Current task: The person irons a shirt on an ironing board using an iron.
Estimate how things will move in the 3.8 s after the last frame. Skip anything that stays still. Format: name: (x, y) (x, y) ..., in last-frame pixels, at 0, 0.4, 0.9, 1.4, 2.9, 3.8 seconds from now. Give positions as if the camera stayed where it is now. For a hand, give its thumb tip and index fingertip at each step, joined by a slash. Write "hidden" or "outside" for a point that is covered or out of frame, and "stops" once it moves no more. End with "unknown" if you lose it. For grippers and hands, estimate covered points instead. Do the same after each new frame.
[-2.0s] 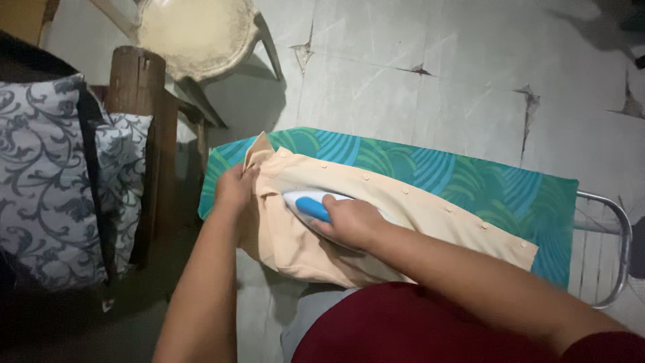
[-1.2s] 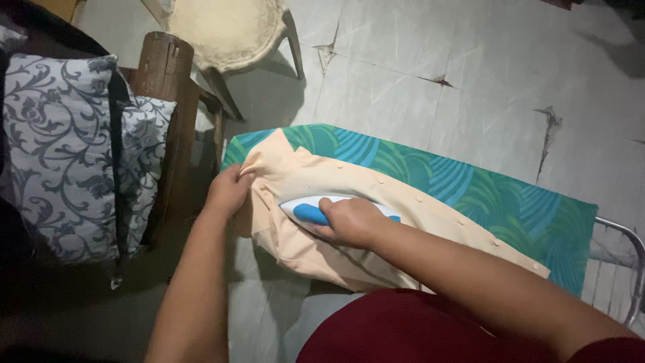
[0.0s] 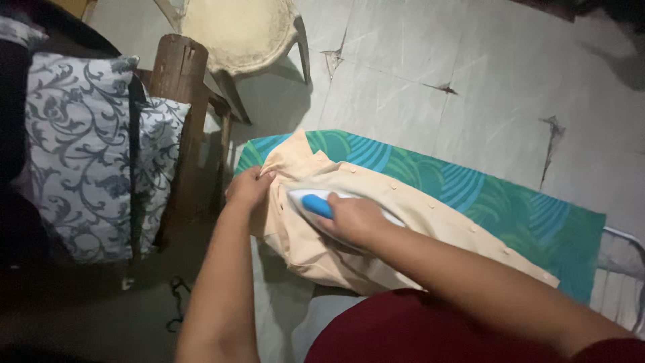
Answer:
blue and white iron: (331, 212) (341, 208) (345, 213) (522, 259) (628, 294) (628, 294)
peach button-up shirt: (393, 207) (401, 209) (398, 205) (372, 230) (419, 267) (397, 209)
left hand: (274, 174)/(264, 174) (276, 174)/(265, 172) (276, 174)/(267, 173) (287, 182)/(264, 173) (300, 189)/(292, 179) (378, 254)/(373, 226)
right hand: (318, 218)/(334, 205) (334, 213)/(350, 199) (335, 222)/(349, 208) (530, 238)/(544, 245) (572, 314)/(579, 313) (494, 286)/(492, 293)

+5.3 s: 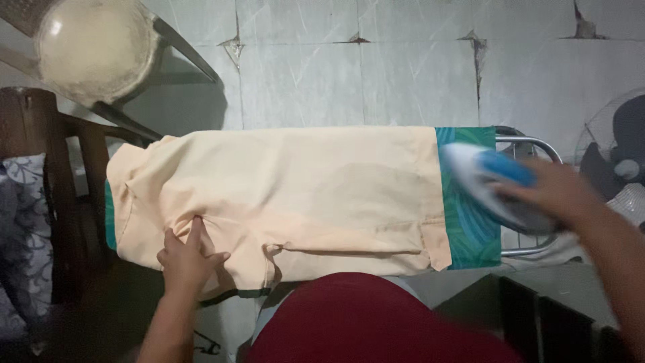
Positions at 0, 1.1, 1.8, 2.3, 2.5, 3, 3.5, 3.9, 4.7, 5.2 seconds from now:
blue and white iron: (496, 184) (335, 191) (314, 226) (302, 230) (292, 229) (361, 201) (391, 202) (322, 213) (266, 215) (281, 209)
peach button-up shirt: (292, 197) (276, 206) (272, 205) (273, 201) (273, 194) (276, 204) (280, 203) (271, 201) (273, 181) (260, 208)
left hand: (228, 257)/(197, 220) (227, 261)/(196, 219) (222, 265)/(196, 221) (223, 265)/(197, 221) (222, 266)/(196, 222) (222, 262)/(195, 220) (223, 262)/(196, 219) (223, 262)/(197, 218) (186, 230)/(174, 239) (189, 226)/(176, 226)
right hand: (495, 188)/(508, 179) (336, 198)/(352, 183) (325, 250)/(323, 231) (311, 250)/(312, 234) (300, 248)/(303, 228) (375, 216)/(375, 198) (398, 223)/(405, 210) (332, 230)/(332, 211) (273, 224)/(280, 203) (287, 214)/(303, 200)

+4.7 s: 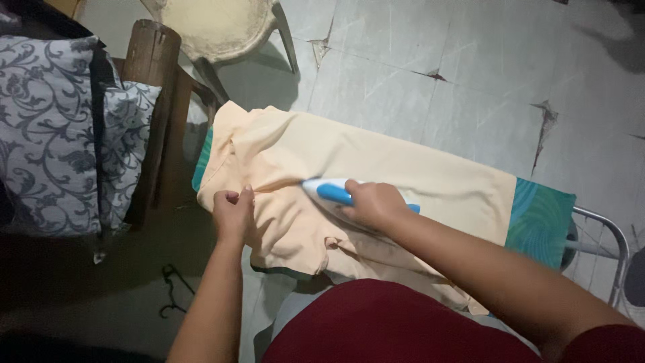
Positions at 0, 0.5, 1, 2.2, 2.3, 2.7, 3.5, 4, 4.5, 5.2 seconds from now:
blue and white iron: (348, 200) (363, 200) outside (308, 185) (307, 183) (353, 186) (583, 294) (588, 282) stops
peach button-up shirt: (343, 173) (321, 194) (340, 193) (339, 163) (342, 163) (317, 193) (328, 199) (343, 203) (385, 221) (379, 216)
left hand: (251, 190)/(235, 196) (254, 188)/(240, 184) (251, 188)/(249, 186) (240, 180)/(240, 186) (237, 178)/(240, 184) (241, 180)/(236, 190) (231, 180)/(222, 183) (229, 191)/(234, 196) (282, 187)/(281, 181) (265, 211)/(253, 205)
right hand: (344, 211)/(354, 195) (359, 206)/(375, 199) (570, 342)/outside (298, 196)/(314, 182) (296, 193)/(315, 181) (345, 183)/(368, 174) (587, 281)/(607, 286) (493, 223)/(505, 226) (534, 241)/(544, 237) (378, 177)/(384, 146)

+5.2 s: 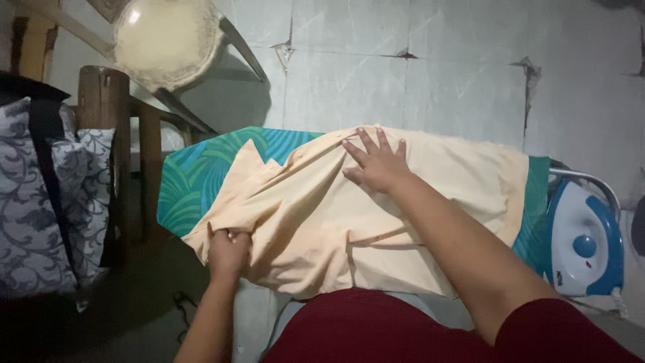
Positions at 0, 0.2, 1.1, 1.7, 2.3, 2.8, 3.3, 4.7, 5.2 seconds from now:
blue and white iron: (584, 242) (584, 242) (584, 242) (584, 242) (575, 238) (441, 175) (309, 190) (441, 206) outside
peach button-up shirt: (353, 212) (346, 213) (333, 203) (365, 204) (362, 200) (349, 205) (350, 226) (347, 205) (356, 202)
left hand: (241, 230)/(230, 226) (245, 238)/(240, 235) (243, 189)/(237, 192) (263, 193)/(261, 193) (260, 192)/(251, 186) (227, 185)/(237, 184) (221, 185)/(230, 183) (241, 182)/(244, 185) (245, 182)/(250, 187)
right hand: (340, 173)/(342, 141) (330, 170)/(331, 142) (319, 130)/(325, 95) (480, 279)/(483, 277) (583, 244)/(611, 252) (448, 186)/(459, 174) (325, 203)/(331, 188) (448, 202)/(460, 201) (633, 325)/outside

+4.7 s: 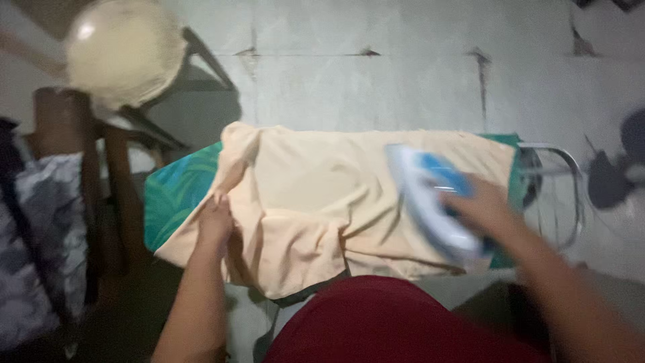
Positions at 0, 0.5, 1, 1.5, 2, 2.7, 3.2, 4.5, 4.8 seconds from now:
blue and white iron: (435, 200) outside (327, 152) (272, 195) (258, 202) (460, 115) (567, 224) (566, 209) (566, 209)
peach button-up shirt: (338, 207) (346, 203) (341, 231) (347, 218) (346, 217) (329, 203) (336, 207) (364, 216) (360, 216)
left hand: (226, 196)/(229, 199) (231, 196)/(236, 200) (233, 197)/(232, 196) (209, 210)/(217, 212) (203, 206)/(209, 207) (216, 207)/(208, 203) (212, 202)/(199, 197) (270, 201)/(268, 196) (285, 207)/(280, 202)
right hand: (439, 195)/(449, 191) (615, 288)/(629, 296) (341, 153)/(346, 147) (302, 205)/(302, 190) (290, 214)/(289, 197) (474, 116)/(482, 120) (568, 223)/(583, 233) (396, 178)/(389, 160) (283, 158)/(295, 151)

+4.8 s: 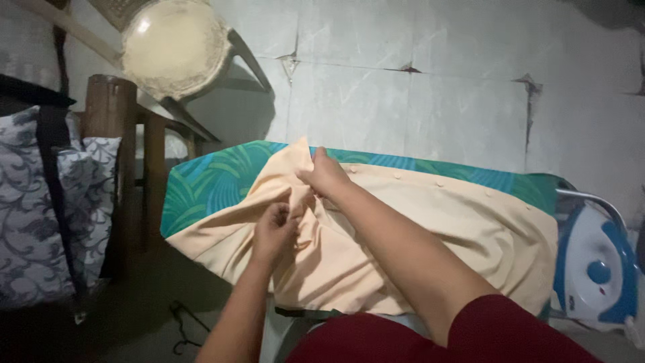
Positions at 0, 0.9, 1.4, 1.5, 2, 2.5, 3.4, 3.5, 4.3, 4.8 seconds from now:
blue and white iron: (597, 266) (597, 266) (597, 266) (597, 266) (597, 266) (597, 266) (588, 265) (588, 266) (512, 154) (576, 362)
peach button-up shirt: (373, 237) (363, 227) (376, 231) (377, 233) (373, 238) (373, 241) (370, 224) (371, 225) (366, 233) (368, 228)
left hand: (299, 217)/(295, 211) (306, 211)/(297, 201) (307, 211)/(306, 203) (312, 203)/(306, 201) (303, 223)/(301, 218) (314, 235)/(310, 233) (296, 220)/(298, 214) (298, 219)/(297, 210) (301, 230)/(298, 206) (303, 234)/(299, 213)
right hand: (304, 169)/(317, 162) (390, 293)/(384, 247) (417, 291)/(417, 264) (399, 248)/(398, 227) (344, 192)/(348, 178) (311, 159)/(311, 156) (600, 268)/(616, 277) (598, 270)/(616, 276) (509, 155)/(536, 136) outside

